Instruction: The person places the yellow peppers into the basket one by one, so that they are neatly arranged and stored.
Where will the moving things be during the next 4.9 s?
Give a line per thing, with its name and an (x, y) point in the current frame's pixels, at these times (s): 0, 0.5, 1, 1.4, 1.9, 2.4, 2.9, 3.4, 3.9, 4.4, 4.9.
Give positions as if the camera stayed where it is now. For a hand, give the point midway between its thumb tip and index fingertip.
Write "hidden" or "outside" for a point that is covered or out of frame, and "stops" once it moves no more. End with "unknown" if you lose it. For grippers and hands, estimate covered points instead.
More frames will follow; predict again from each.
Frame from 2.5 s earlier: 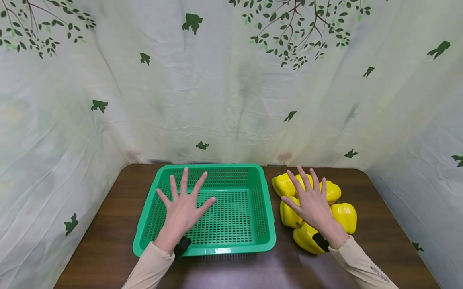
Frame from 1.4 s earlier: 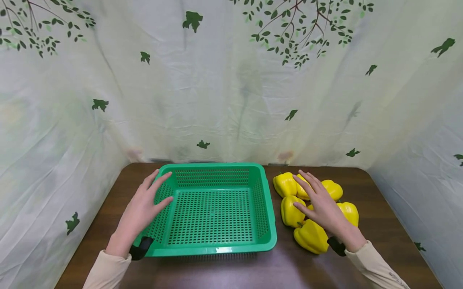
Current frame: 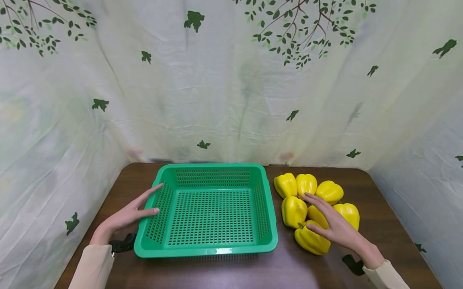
yellow bell pepper: (312, 239) (312, 239) (312, 239) (310, 241) (306, 243) (302, 239) (305, 229) (298, 216) (285, 206) (266, 199) (249, 195)
right hand: (297, 211) (300, 224) (303, 233) (302, 239) (300, 242) (295, 238) (297, 227) (290, 215) (278, 205) (259, 198) (240, 193)

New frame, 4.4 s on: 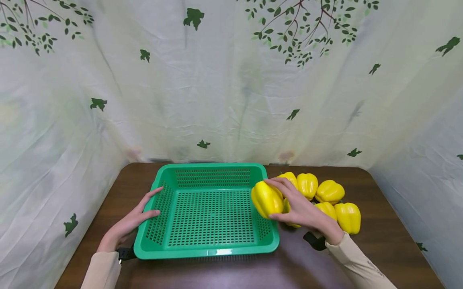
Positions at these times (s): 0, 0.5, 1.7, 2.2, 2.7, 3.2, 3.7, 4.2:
yellow bell pepper: (267, 200) (250, 196) (208, 196) (196, 196) (188, 195) (181, 195) stops
right hand: (260, 198) (241, 194) (199, 194) (187, 195) (180, 194) (173, 193) (172, 194) (176, 192)

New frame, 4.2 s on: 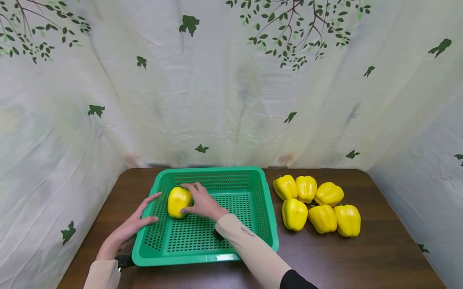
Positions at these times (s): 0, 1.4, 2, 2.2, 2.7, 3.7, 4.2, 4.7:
right hand: (174, 197) (209, 182) (230, 180) (235, 181) (253, 182) (278, 193) (285, 202) (287, 208)

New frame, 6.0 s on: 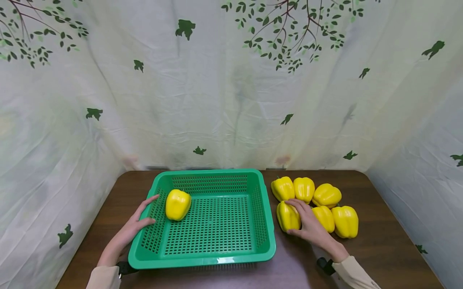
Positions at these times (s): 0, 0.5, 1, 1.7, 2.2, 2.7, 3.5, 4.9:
yellow bell pepper: (288, 217) (289, 214) (290, 207) (284, 196) (274, 191) (258, 191) (236, 194) (210, 195)
right hand: (279, 216) (281, 213) (281, 206) (276, 196) (266, 190) (250, 191) (228, 192) (201, 193)

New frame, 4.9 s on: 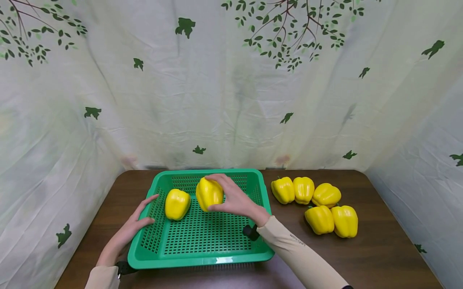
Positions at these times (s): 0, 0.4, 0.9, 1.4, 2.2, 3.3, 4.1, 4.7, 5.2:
yellow bell pepper: (209, 194) (205, 196) (202, 197) (201, 199) (200, 204) stops
right hand: (200, 193) (196, 194) (192, 196) (191, 197) (190, 200) (196, 191) (217, 178) (241, 173) (256, 172)

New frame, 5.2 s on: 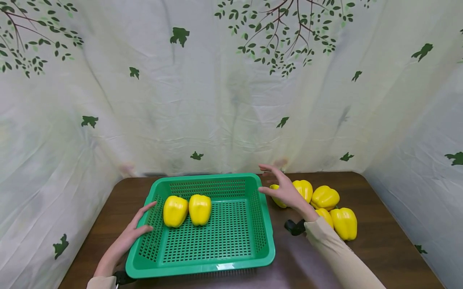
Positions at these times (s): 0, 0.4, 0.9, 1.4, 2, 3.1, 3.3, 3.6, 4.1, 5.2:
yellow bell pepper: (279, 196) (279, 196) (279, 196) (279, 196) (279, 193) (276, 196) (275, 196) (275, 195) (277, 190) (273, 184)
right hand: (253, 177) (263, 176) (271, 178) (273, 182) (273, 188) (269, 195) (269, 195) (269, 194) (271, 189) (268, 182)

